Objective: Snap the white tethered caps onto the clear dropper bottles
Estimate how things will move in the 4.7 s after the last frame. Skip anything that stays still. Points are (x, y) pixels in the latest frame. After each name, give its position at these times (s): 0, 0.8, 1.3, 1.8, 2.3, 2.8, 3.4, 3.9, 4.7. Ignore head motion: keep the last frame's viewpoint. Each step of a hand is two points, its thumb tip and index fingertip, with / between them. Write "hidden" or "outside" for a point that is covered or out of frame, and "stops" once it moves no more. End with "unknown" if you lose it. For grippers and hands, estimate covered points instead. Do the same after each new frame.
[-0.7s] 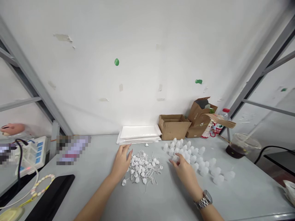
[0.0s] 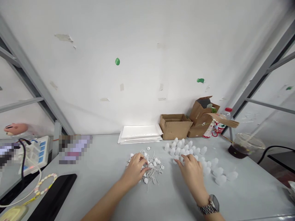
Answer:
clear dropper bottle: (178, 158) (156, 147) (151, 156) (148, 160) (148, 160) (148, 162) (147, 161) (147, 162) (149, 160)
white tethered cap: hidden (143, 156) (141, 148) (143, 156) (144, 155) (144, 156) (143, 156) (144, 157) (146, 155)
left hand: (149, 168)/(148, 166) (143, 156)/(143, 156) (140, 151)/(140, 149) (145, 157)/(144, 155) (145, 156)/(146, 154) (145, 155)/(146, 156) (144, 155)/(149, 155) (146, 156)/(150, 154) (146, 157)/(150, 154)
right hand: (179, 159)/(181, 158) (156, 147)/(155, 147) (150, 159)/(150, 157) (146, 164)/(147, 162) (147, 163)/(147, 162) (149, 165)/(148, 164) (147, 165)/(145, 170) (145, 166)/(147, 166) (148, 164)/(150, 164)

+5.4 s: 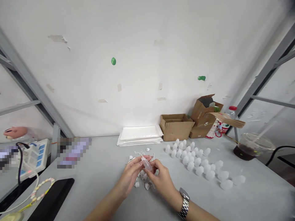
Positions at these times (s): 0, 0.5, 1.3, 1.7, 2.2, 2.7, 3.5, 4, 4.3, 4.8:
clear dropper bottle: (147, 165) (147, 165) (144, 165) (146, 165) (147, 164) (145, 163) (145, 167) (146, 166) (146, 165) (159, 150)
white tethered cap: (143, 158) (142, 160) (140, 162) (141, 161) (143, 158) (142, 158) (141, 160) (143, 159) (144, 158) (140, 169)
left hand: (144, 161)/(149, 157) (143, 161)/(148, 157) (140, 161)/(147, 156) (139, 162)/(147, 155) (140, 161)/(148, 154) (140, 160)/(148, 155) (144, 161)/(145, 155) (141, 163)/(147, 155) (141, 162)/(148, 156) (147, 174)/(145, 171)
right hand: (146, 168)/(148, 170) (151, 168)/(148, 171) (150, 169)/(148, 173) (149, 169)/(148, 171) (144, 170)/(148, 171) (147, 166)/(148, 175) (144, 170)/(142, 172) (144, 171)/(143, 171) (146, 170)/(142, 177) (160, 153)/(155, 154)

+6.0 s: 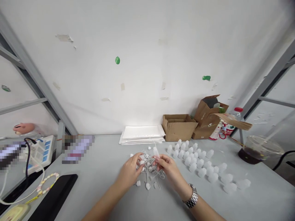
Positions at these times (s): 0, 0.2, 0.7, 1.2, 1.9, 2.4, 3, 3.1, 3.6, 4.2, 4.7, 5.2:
clear dropper bottle: (156, 153) (154, 156) (153, 156) (153, 156) (148, 168) (149, 168) (149, 163) (149, 163) (147, 164) (149, 163) (151, 161) (153, 158)
white tethered cap: (142, 161) (142, 160) (143, 161) (140, 161) (143, 160) (145, 161) (143, 158) (143, 157) (143, 158) (143, 158) (146, 156) (148, 156)
left hand: (142, 163)/(144, 155) (142, 160)/(145, 158) (143, 162)/(146, 160) (136, 161)/(144, 161) (144, 158)/(145, 159) (145, 159)/(145, 159) (144, 158)/(145, 156) (144, 158)/(145, 156) (144, 158)/(144, 158) (144, 159)/(144, 158) (146, 163)/(146, 165) (148, 164)/(146, 170)
right hand: (155, 156)/(154, 161) (152, 160)/(152, 162) (152, 160)/(151, 163) (152, 160)/(151, 163) (146, 173)/(148, 174) (149, 172)/(149, 172) (153, 159)/(150, 172) (153, 158)/(150, 171) (150, 163)/(148, 167) (149, 165)/(152, 170) (155, 158)/(152, 170) (157, 156)/(157, 166)

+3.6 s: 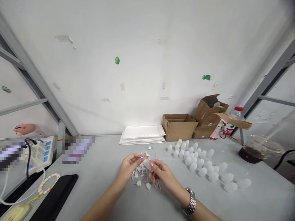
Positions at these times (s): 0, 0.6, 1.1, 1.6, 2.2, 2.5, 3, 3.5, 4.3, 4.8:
clear dropper bottle: (147, 164) (149, 163) (151, 160) (153, 158) (151, 161) stops
left hand: (144, 158)/(144, 158) (145, 159)/(144, 158) (147, 163)/(146, 165) (148, 164)/(147, 170) (138, 152)/(141, 150) (139, 153)/(139, 154) (139, 153)/(138, 155) (139, 153)/(139, 155) (140, 159)/(139, 151) (140, 159)/(140, 152)
right hand: (151, 163)/(148, 167) (149, 164)/(152, 169) (155, 157)/(152, 170) (158, 156)/(157, 166) (154, 162)/(154, 166) (154, 163)/(153, 167) (152, 165)/(152, 169) (153, 165)/(152, 169) (156, 164)/(155, 167) (153, 165)/(154, 167)

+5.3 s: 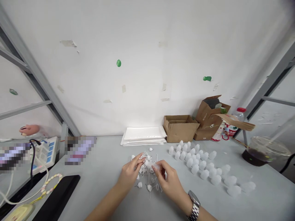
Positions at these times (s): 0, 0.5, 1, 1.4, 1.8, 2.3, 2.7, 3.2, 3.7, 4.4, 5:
clear dropper bottle: (152, 165) (153, 160) (152, 162) (152, 163) (151, 164) (113, 148) (114, 147) (123, 148) (123, 153) (111, 147) (111, 147)
white tethered cap: (147, 162) (148, 158) (147, 159) (147, 161) (147, 161) (115, 145) (116, 145) (125, 145) (128, 151) (112, 144) (111, 144)
clear dropper bottle: (171, 150) (171, 150) (171, 150) (171, 150) (171, 150) (169, 153) (167, 156) (164, 159) (161, 164) (163, 163) (166, 162)
left hand: (143, 163)/(145, 155) (142, 160)/(145, 151) (143, 157)/(147, 163) (143, 158)/(146, 165) (151, 169)/(152, 160) (118, 146)/(117, 146) (119, 145)/(116, 144) (125, 147)/(124, 143) (125, 151)/(124, 151) (113, 147)/(112, 144) (117, 142)/(106, 137)
right hand: (154, 167)/(154, 170) (158, 160)/(158, 166) (156, 162)/(156, 167) (155, 164)/(155, 170) (155, 162)/(151, 172) (170, 147)/(171, 143) (172, 148)/(172, 150) (164, 151)/(166, 156) (161, 155)/(161, 160) (163, 154)/(163, 157) (166, 152)/(164, 155)

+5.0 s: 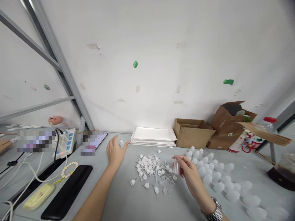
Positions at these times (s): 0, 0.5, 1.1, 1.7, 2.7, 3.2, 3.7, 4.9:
clear dropper bottle: (176, 167) (173, 165) (172, 166) (159, 172) (159, 169) (158, 172) (160, 170) (161, 172)
white tethered cap: hidden (143, 158) (141, 157) (145, 154) (156, 160) (155, 163) (157, 165) (158, 166)
left hand: (127, 140)/(117, 134) (145, 158)/(147, 156) (147, 158)/(146, 153) (147, 151)/(149, 151) (154, 159)/(156, 157) (155, 161)/(156, 160) (160, 167)/(164, 164) (159, 167)/(164, 163)
right hand: (176, 157)/(174, 160) (174, 157)/(174, 161) (172, 158)/(168, 160) (156, 177)/(156, 180) (155, 171)/(159, 176) (153, 176)/(159, 179) (156, 173)/(161, 176) (158, 174)/(165, 179)

